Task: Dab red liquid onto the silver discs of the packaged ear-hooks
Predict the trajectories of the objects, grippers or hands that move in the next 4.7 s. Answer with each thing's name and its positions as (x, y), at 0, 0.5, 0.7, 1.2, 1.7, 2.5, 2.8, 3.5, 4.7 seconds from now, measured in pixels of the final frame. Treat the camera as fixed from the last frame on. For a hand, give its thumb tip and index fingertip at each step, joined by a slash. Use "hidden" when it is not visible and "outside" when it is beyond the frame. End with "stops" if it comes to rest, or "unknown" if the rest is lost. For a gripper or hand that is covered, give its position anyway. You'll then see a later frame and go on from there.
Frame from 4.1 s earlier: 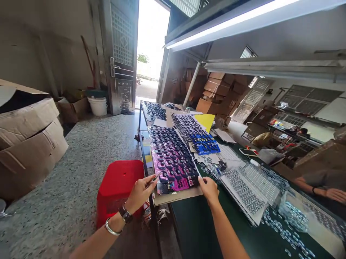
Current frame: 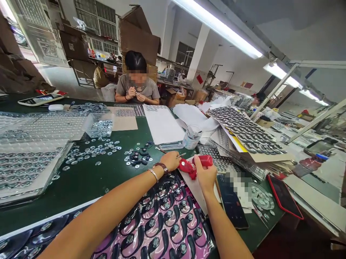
metal tweezers: (180, 156) (176, 153) (176, 153) (175, 153) (144, 166) outside outside hidden outside
red squeeze bottle: (203, 161) (197, 169) (199, 168) (203, 165) (190, 185) outside outside outside outside
red cloth rag: (187, 168) (181, 160) (182, 161) (184, 161) (157, 178) outside outside outside outside
right hand: (196, 158)/(195, 162) (188, 168)/(191, 162) (190, 167)/(194, 161) (199, 162)/(198, 158) (176, 186)/(175, 175) outside outside outside outside

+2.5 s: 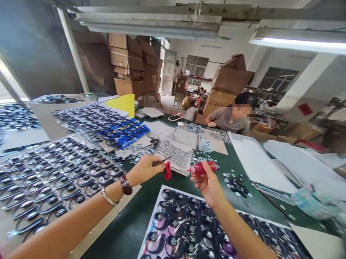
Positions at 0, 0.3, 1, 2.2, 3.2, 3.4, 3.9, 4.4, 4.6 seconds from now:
metal tweezers: (162, 161) (149, 166) (162, 182) (166, 193) (167, 189) stops
red squeeze bottle: (204, 168) (171, 164) (188, 166) (180, 176) (181, 175) stops
red cloth rag: (168, 170) (155, 174) stops
left hand: (164, 165)/(163, 162) (150, 169)/(148, 165) (155, 192)/(164, 187) (164, 208)/(169, 203) (163, 200)/(169, 201) (163, 200)/(169, 201) (162, 201)/(169, 199) (161, 198)/(168, 198) (162, 198)/(168, 198)
right hand: (204, 162)/(194, 169) (170, 159)/(165, 165) (186, 161)/(185, 172) (172, 178)/(174, 178) (174, 175)/(176, 178) stops

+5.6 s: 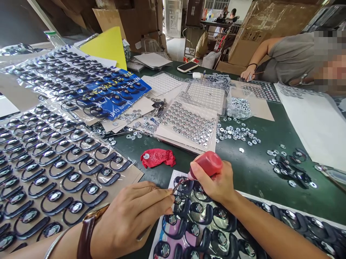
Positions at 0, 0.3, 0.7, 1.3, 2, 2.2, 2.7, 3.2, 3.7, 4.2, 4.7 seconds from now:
metal tweezers: (172, 191) (172, 190) (168, 184) (165, 218) (169, 219) (170, 219) (169, 217) (170, 217) (169, 217) (165, 215) (161, 213)
red squeeze bottle: (206, 165) (206, 166) (204, 170) (210, 173) (199, 186) (199, 184) (202, 181) (203, 182) (203, 182) (202, 185) (201, 184)
left hand: (160, 205)/(175, 203) (161, 200)/(175, 199) (163, 191)/(172, 190) (152, 253)/(169, 229) outside/(174, 251) outside/(173, 248) outside/(173, 247) outside/(172, 248) outside/(171, 246) (152, 240)/(168, 232) (153, 224)/(164, 221)
right hand: (193, 166)/(194, 170) (192, 167)/(194, 171) (189, 170)/(191, 175) (193, 175)/(196, 171) (183, 191)/(186, 186) (185, 188)/(187, 184) (188, 183)/(191, 186) (189, 183)/(190, 188) (188, 183)/(190, 186) (187, 185)/(188, 188) (185, 196)/(189, 193)

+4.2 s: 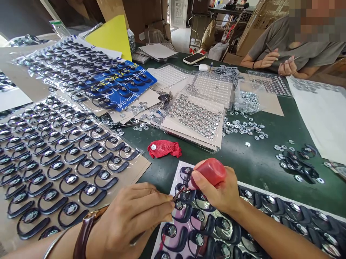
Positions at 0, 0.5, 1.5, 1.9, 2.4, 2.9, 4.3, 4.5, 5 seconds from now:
metal tweezers: (174, 199) (170, 197) (167, 230) (168, 229) (169, 230) (168, 231) (153, 256) outside outside
red squeeze bottle: (209, 173) (208, 172) (204, 193) (205, 191) (209, 191) (208, 193) (211, 211) (205, 228) (198, 229)
left hand: (163, 219)/(177, 213) (162, 206)/(173, 204) outside outside/(170, 256) outside outside/(169, 256) outside outside outside
right hand: (194, 173)/(194, 176) (193, 182)/(196, 180) (188, 196)/(190, 194) (189, 193)/(192, 193) (191, 192)/(193, 191) (191, 194)/(192, 192) (187, 223)/(195, 209) (183, 233)/(188, 224) (176, 237)/(182, 230)

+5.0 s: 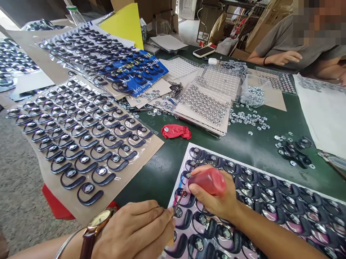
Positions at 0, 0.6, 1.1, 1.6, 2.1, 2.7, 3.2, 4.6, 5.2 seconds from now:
metal tweezers: (176, 206) (177, 205) (176, 204) (173, 203) (170, 206) (168, 235) (167, 236) (168, 233) (163, 228)
red squeeze bottle: (208, 181) (213, 178) (211, 178) (210, 180) (215, 184) (203, 209) (204, 203) (208, 199) (205, 207)
left hand: outside/(179, 229) (166, 256)/(180, 226) (161, 255)/(176, 223) (162, 216)/(178, 212) (160, 220)/(171, 216) outside outside outside/(165, 257) (152, 244)/(167, 239)
right hand: (191, 185)/(195, 183) (197, 179)/(200, 180) (196, 179)/(198, 180) (194, 182)/(197, 184) (197, 203)/(201, 187) (186, 215)/(189, 211) (189, 205)/(192, 205) (193, 199)/(194, 202) (187, 211)/(188, 211)

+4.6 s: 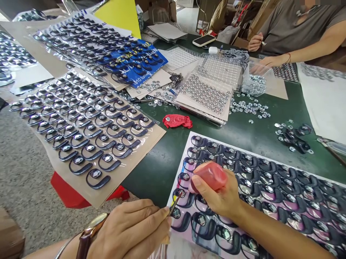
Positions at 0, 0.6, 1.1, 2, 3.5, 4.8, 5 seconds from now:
metal tweezers: (172, 207) (168, 202) (162, 240) (163, 243) (159, 239) (143, 238) (166, 242)
red squeeze bottle: (209, 178) (206, 184) (212, 201) (203, 206) (207, 206) (214, 221) (245, 220)
left hand: outside/(171, 227) (158, 215)/(171, 211) outside outside outside/(163, 255) (148, 241)/(159, 241) outside
right hand: (195, 178)/(196, 182) (190, 188)/(190, 189) (191, 206)/(195, 198) (187, 208)/(189, 208) (190, 207)/(192, 211) (196, 250)/(195, 209) (224, 231)/(223, 207)

